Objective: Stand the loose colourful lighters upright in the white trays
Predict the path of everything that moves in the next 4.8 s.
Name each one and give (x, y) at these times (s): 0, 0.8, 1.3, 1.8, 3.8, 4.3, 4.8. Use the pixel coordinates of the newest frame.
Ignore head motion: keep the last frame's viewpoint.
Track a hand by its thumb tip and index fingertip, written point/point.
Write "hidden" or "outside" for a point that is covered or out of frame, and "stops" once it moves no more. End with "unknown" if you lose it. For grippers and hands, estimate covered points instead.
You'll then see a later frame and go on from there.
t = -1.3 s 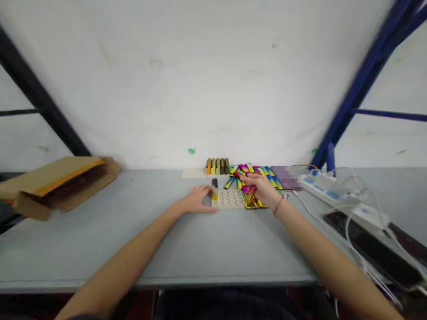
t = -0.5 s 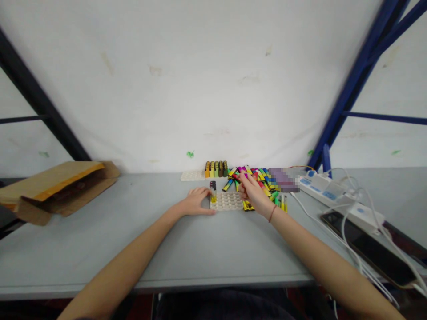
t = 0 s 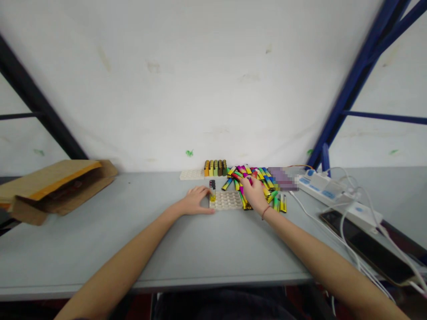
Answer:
pink and yellow lighter: (248, 181) (246, 181) (235, 186) (218, 197) (213, 196) stops
silver and yellow lighter: (283, 203) (283, 203) (283, 203) (283, 203) (283, 203) (287, 198) (241, 188)
right hand: (242, 178)/(245, 185) (240, 178)/(242, 185) (229, 186)/(225, 184) (217, 201)/(214, 196) unknown

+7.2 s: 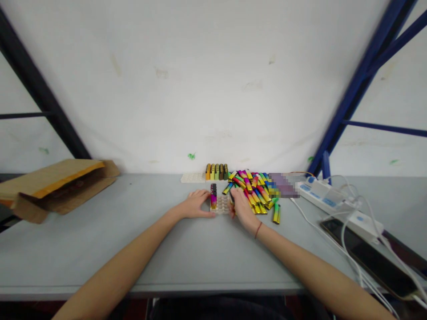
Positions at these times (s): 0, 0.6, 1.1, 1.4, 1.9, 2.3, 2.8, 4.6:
silver and yellow lighter: (232, 201) (216, 203) stops
green and yellow lighter: (277, 213) (277, 213) (277, 213) (277, 213) (288, 208) (245, 184) hidden hidden
right hand: (229, 191)/(229, 197) (217, 204)/(215, 200) (241, 191)/(240, 189) (274, 204)/(284, 210) (276, 199)/(280, 202) (241, 181)/(239, 184) (234, 184)/(234, 196) unknown

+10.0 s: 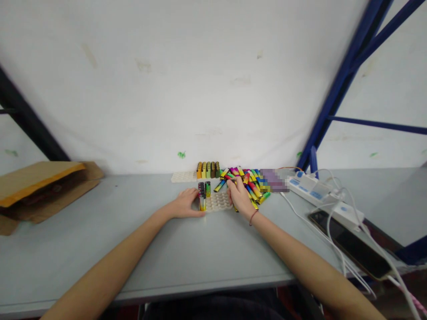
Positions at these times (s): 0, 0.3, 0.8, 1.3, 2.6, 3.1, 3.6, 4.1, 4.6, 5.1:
pink and yellow lighter: (235, 184) (214, 192) (208, 195) stops
blue and yellow lighter: (220, 186) (220, 186) (220, 186) (220, 186) (239, 186) (240, 187) (242, 189) (243, 188) (222, 191) (211, 194)
right hand: (227, 182)/(226, 184) (218, 189)/(216, 186) (214, 195)/(205, 189) (231, 183)/(221, 180) (240, 171)/(236, 188) unknown

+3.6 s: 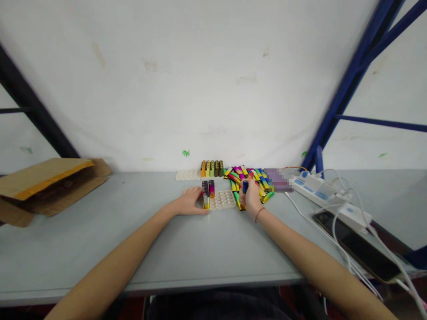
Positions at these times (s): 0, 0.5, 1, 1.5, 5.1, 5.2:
blue and yellow lighter: (246, 188) (246, 187) (226, 190) (215, 192) stops
right hand: (246, 177)/(243, 186) (247, 176)/(244, 188) (226, 186)/(223, 187) (218, 193)/(211, 186) (236, 180)/(234, 183) (232, 182)/(231, 184)

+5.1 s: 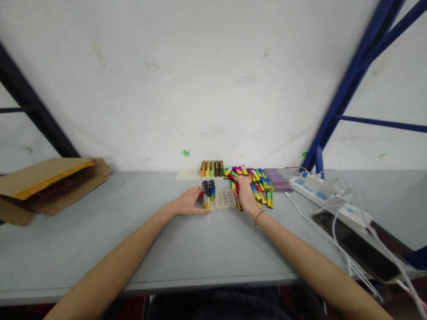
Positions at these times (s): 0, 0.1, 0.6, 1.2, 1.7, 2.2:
red and yellow lighter: (238, 188) (233, 190) (216, 198) stops
right hand: (236, 180)/(234, 183) (232, 182)/(231, 184) (217, 196)/(214, 192) (219, 197)/(210, 186) (266, 193)/(272, 199) (268, 195)/(270, 197)

